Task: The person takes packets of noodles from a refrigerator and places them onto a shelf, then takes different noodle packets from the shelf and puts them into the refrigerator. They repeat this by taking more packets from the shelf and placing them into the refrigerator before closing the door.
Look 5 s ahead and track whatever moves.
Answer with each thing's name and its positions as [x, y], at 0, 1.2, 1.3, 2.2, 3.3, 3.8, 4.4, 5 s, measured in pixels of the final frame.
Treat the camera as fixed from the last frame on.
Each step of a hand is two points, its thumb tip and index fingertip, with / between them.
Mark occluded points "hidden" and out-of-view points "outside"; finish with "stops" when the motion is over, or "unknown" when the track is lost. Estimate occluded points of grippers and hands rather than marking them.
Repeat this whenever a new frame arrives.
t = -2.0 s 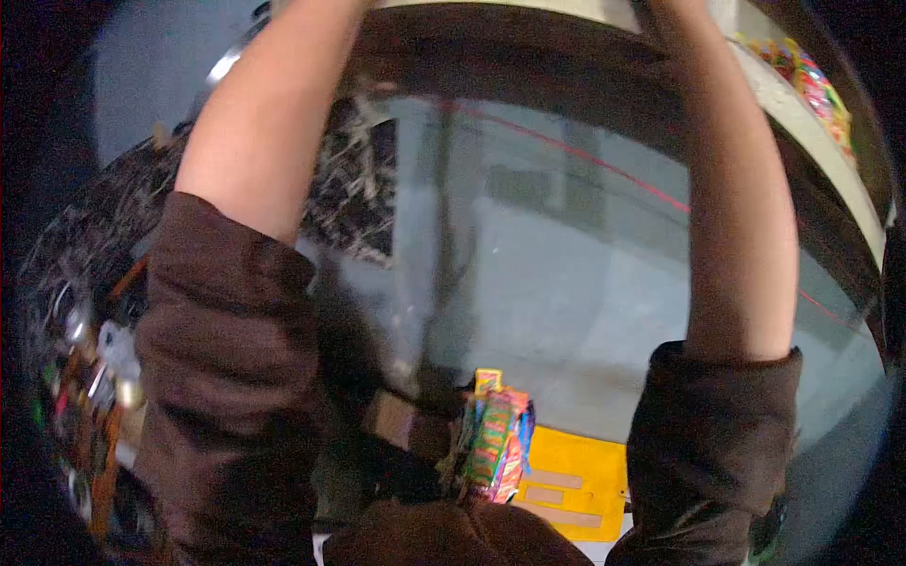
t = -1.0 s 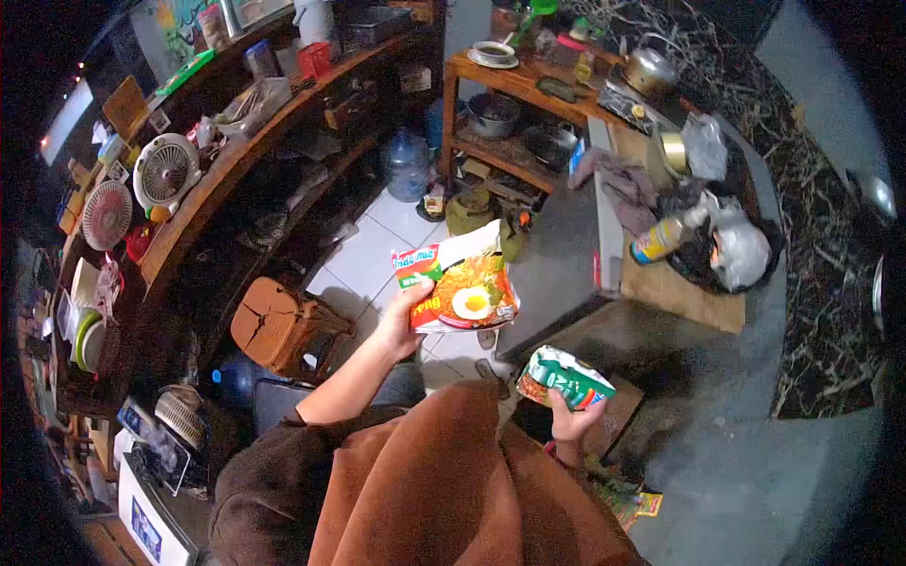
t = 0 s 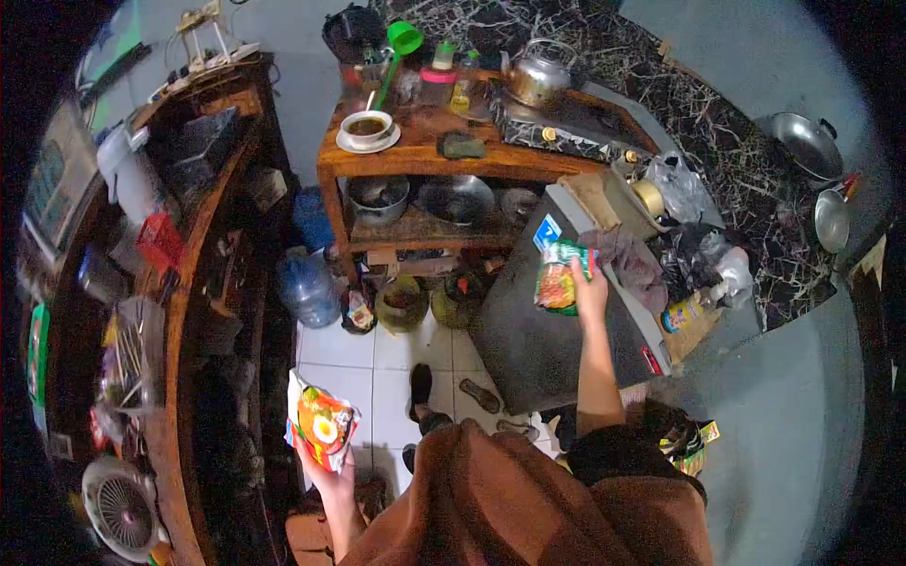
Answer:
orange and white noodle packet: [321, 422] [449, 169] [440, 163] [478, 179] [509, 294] [493, 296] hidden hidden
green noodle packet: [562, 276] [552, 185] [548, 183] [500, 327] [625, 522] [519, 358] [521, 320] [560, 307]
gray refrigerator door: [552, 328] [573, 343] [573, 351] [535, 413] [563, 482] [522, 437] stops
left hand: [293, 435]/[306, 413] [425, 155]/[442, 169] [418, 149]/[432, 163] [467, 160]/[483, 174] [498, 283]/[503, 284] [491, 284]/[495, 290] [507, 307]/[506, 319] [554, 301]/[553, 303]
right hand: [572, 260]/[577, 264] [565, 181]/[570, 199] [567, 181]/[574, 189] [541, 369]/[532, 360] [648, 543]/[645, 535] [490, 381]/[504, 390] [519, 327]/[524, 335] [556, 321]/[554, 329]

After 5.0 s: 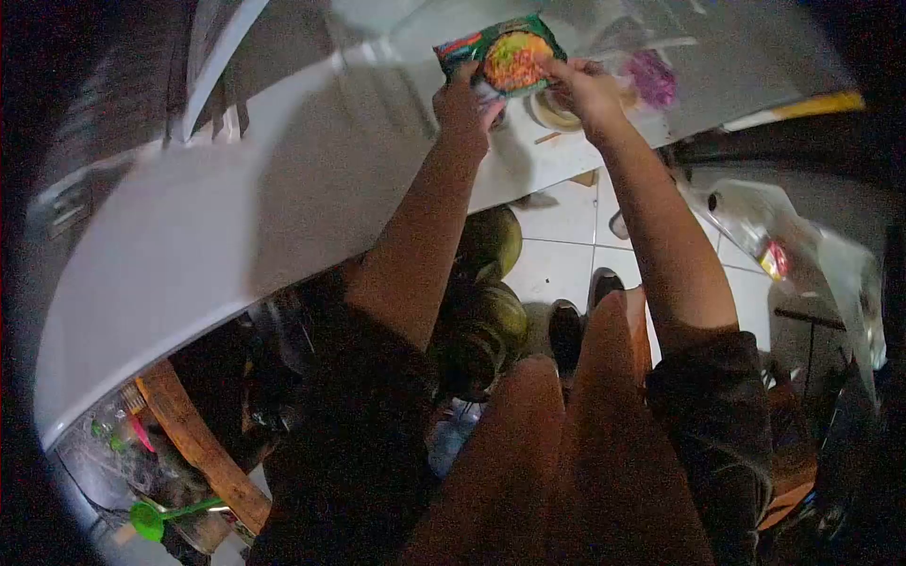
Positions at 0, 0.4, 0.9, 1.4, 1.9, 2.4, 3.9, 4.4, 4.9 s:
green noodle packet: [500, 57] [405, 22] [410, 2] [410, 2] [410, 2] hidden hidden hidden hidden
left hand: [474, 69]/[476, 68] [375, 34]/[389, 40] [464, 48]/[428, 62] unknown
right hand: [538, 63]/[556, 67] [435, 25]/[441, 19] [563, 95]/[566, 65] unknown

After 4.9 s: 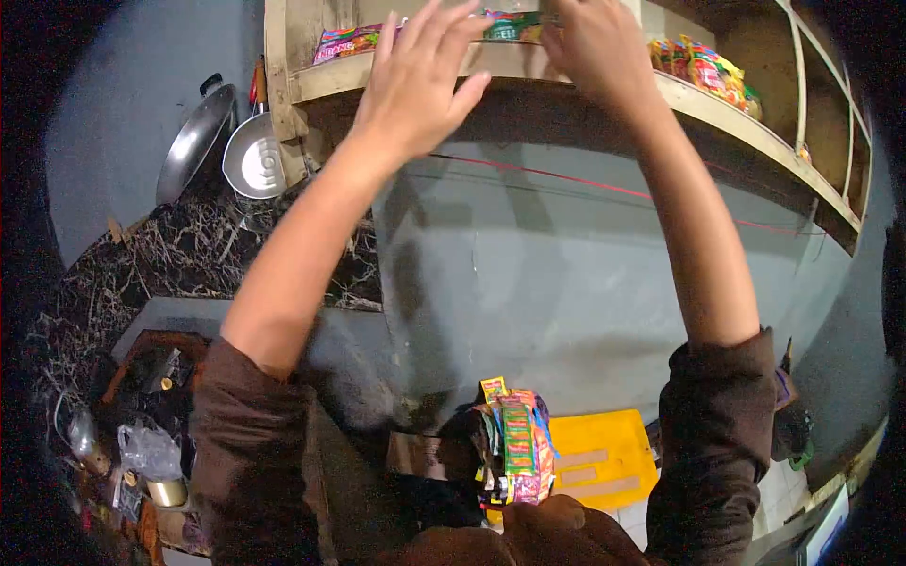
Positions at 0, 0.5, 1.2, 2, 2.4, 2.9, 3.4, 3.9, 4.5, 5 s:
orange and white noodle packet: [447, 28] [447, 28] [463, 29] [476, 22] [413, 247] [438, 516] outside hidden hidden hidden
green noodle packet: [514, 25] [514, 25] [529, 23] [561, 33] [607, 307] [527, 473] [422, 551] outside outside outside
left hand: [495, 75]/[488, 12] outside [452, 35]/[443, 24] [465, 26]/outside [436, 283]/[389, 229] [420, 522]/[439, 489] outside unknown
right hand: [555, 15]/outside [515, 32]/outside [522, 37]/[520, 22] outside [594, 307]/[606, 289] [531, 481]/[529, 460] [441, 554]/[422, 535] outside outside [160, 565]/[167, 550]

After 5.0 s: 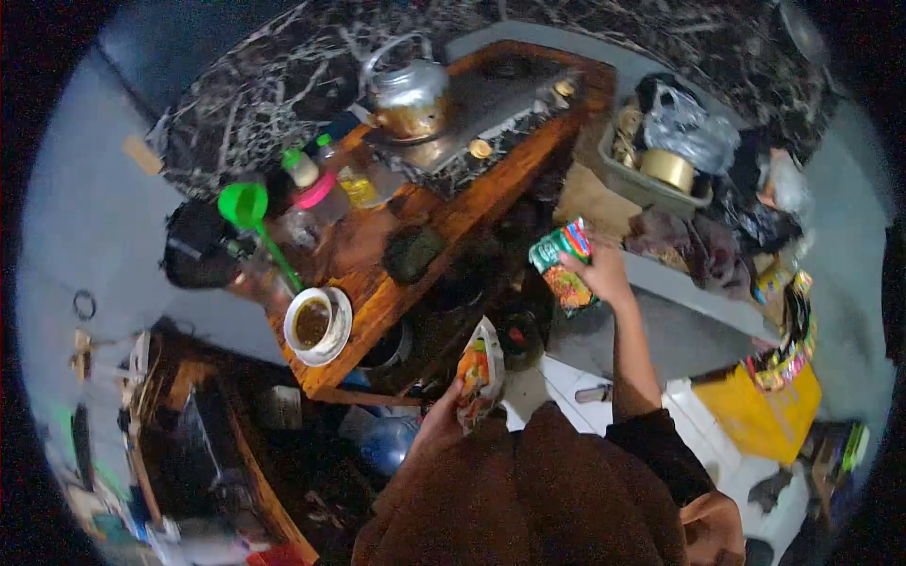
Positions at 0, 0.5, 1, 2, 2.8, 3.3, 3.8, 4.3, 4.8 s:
gray refrigerator door: [651, 323] [668, 361] [688, 419] [689, 449] stops
orange and white noodle packet: [480, 374] [463, 350] [537, 364] hidden hidden hidden hidden hidden hidden
green noodle packet: [565, 265] [565, 366] [663, 495] [617, 410] [616, 305] hidden hidden hidden hidden
left hand: [456, 379]/[475, 378] [445, 344]/[463, 348] [515, 347]/[538, 357] [596, 381]/[610, 384] [611, 312]/[611, 297] [608, 249]/[605, 246] [605, 250]/[606, 249] [600, 269]/[600, 264] [566, 348]/[561, 341]
right hand: [562, 254]/[574, 239] [570, 358]/[575, 347] [690, 486]/[681, 476] [648, 409]/[655, 396] [628, 310]/[620, 309] [631, 253]/[624, 252] [622, 255]/[627, 257] [600, 272]/[603, 264] [569, 353]/[577, 345]

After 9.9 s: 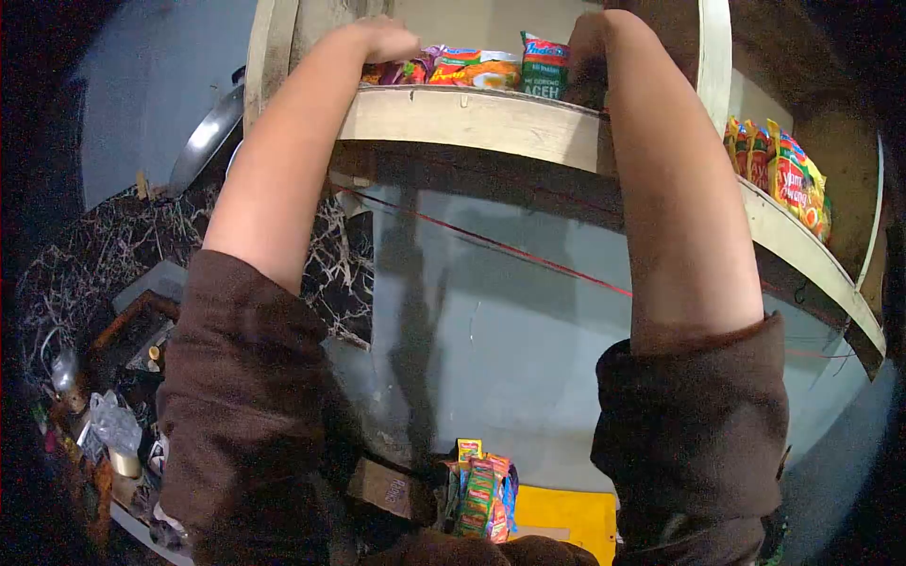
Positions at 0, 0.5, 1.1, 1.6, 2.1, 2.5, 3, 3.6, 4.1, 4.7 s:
gray refrigerator door: outside outside outside outside outside outside outside [222, 565] outside outside
purple and white noodle packet: [395, 68] [392, 54] [372, 538] outside hidden hidden hidden hidden hidden hidden
green noodle packet: [555, 68] [528, 47] [506, 544] outside outside hidden outside [124, 518] hidden hidden
left hand: [413, 59]/[400, 43] [401, 34]/[391, 21] [315, 565]/[332, 540] outside unknown
right hand: [585, 70]/[585, 59] [561, 45]/[561, 35] [526, 550]/[538, 533] outside outside unknown

